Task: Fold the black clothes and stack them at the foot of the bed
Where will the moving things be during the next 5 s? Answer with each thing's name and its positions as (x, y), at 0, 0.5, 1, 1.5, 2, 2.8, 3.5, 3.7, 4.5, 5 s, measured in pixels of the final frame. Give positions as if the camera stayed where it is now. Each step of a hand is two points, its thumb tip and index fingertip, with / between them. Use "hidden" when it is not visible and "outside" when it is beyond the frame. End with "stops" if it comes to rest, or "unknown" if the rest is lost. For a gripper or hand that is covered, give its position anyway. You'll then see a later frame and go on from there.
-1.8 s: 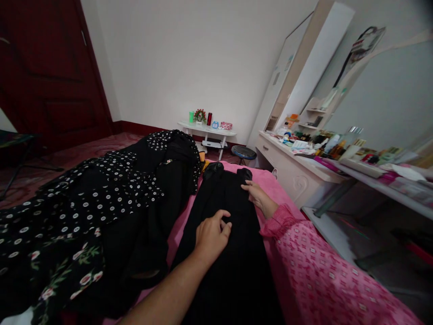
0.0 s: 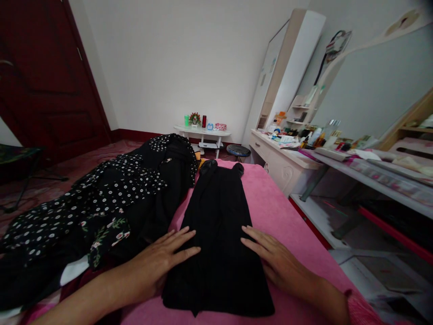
black leather dress: (219, 230) (219, 246) (224, 219) (222, 214) (226, 202) (239, 192) (237, 193) (237, 193) (234, 182) (250, 161)
left hand: (161, 270)/(198, 250) (194, 289)/(210, 284) (204, 188)/(206, 197) (201, 185)/(199, 183) (215, 166)/(212, 165) (221, 184)/(224, 177) (218, 193)/(207, 187) (220, 197)/(215, 190) (222, 199)/(226, 200) (225, 200)/(229, 204)
right hand: (264, 261)/(243, 242) (241, 272)/(234, 274) (248, 201)/(248, 199) (246, 194)/(252, 198) (243, 175)/(247, 171) (269, 194)/(266, 190) unknown

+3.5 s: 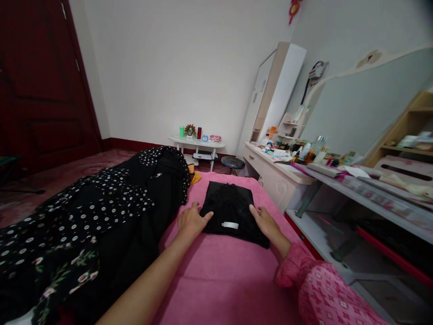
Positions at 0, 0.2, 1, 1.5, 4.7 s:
black leather dress: (231, 211) (231, 212) (228, 199) (244, 176) (248, 186)
left hand: (210, 212)/(199, 204) (212, 216)/(207, 208) (214, 219)/(219, 221) (218, 220)/(222, 224) unknown

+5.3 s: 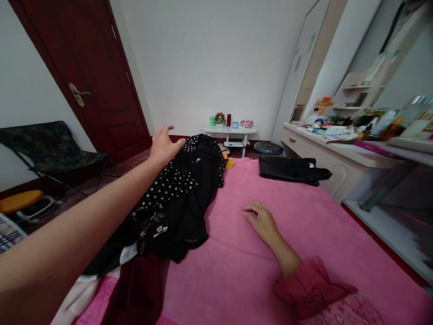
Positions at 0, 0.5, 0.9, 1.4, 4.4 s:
black top with polka-dot sleeves: (173, 176) (178, 170) (176, 172) (198, 175) (222, 208)
left hand: (187, 139)/(174, 127) (189, 152)/(176, 154) (177, 148)/(175, 148) (265, 136)/(264, 144) (256, 264)/(262, 268)
right hand: (248, 215)/(243, 211) (249, 213)/(243, 212) (249, 212)/(243, 212) (291, 195)/(287, 192) (241, 261)/(231, 250)

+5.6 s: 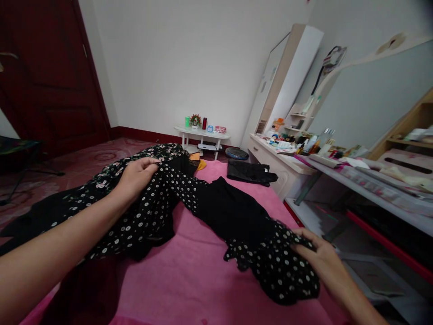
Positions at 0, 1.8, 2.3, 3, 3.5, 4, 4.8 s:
black top with polka-dot sleeves: (227, 215) (249, 249) (270, 220) (226, 214) stops
left hand: (157, 165)/(162, 164) (249, 232)/(252, 218) (194, 207)/(182, 206) (196, 212)/(201, 198) (195, 226)/(203, 218) (195, 228)/(202, 220) (195, 227)/(202, 224)
right hand: (291, 242)/(287, 237) (300, 273)/(269, 245) unknown

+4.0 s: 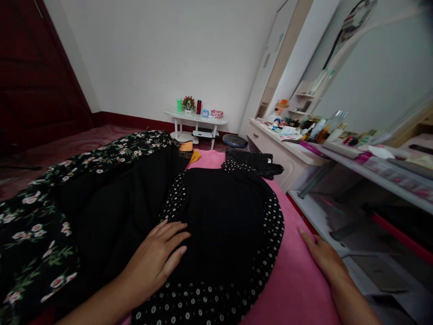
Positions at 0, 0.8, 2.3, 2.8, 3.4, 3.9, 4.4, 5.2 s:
black top with polka-dot sleeves: (222, 226) (224, 223) (243, 263) (243, 254) (237, 310) (219, 239) (227, 248) (229, 292)
left hand: (183, 249)/(193, 235) (183, 253)/(193, 244) outside (171, 290)/(189, 295) outside (206, 180)/(200, 178) (190, 173)/(191, 168) (189, 239)/(204, 221)
right hand: (301, 231)/(305, 235) (339, 259)/(323, 250) (341, 303)/(322, 298) (336, 294)/(304, 265) outside/(306, 288) (254, 186)/(257, 181) (281, 181)/(282, 179) (289, 228)/(293, 222)

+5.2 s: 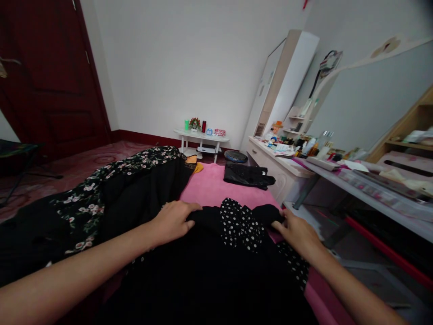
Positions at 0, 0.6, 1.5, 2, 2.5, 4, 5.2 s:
black top with polka-dot sleeves: (220, 266) (248, 271) (217, 229) (208, 248) (239, 222) (225, 213) (224, 235)
left hand: (191, 223)/(203, 211) (242, 269)/(262, 280) (199, 200)/(189, 186) (178, 234)/(184, 213) (179, 169)/(180, 159) (174, 216)/(188, 217) (223, 243)/(230, 223)
right hand: (271, 222)/(275, 218) (251, 261)/(245, 229) (256, 199)/(258, 193) (251, 231)/(245, 225) (287, 188)/(284, 182) (276, 251)/(255, 245) (278, 200)/(278, 202)

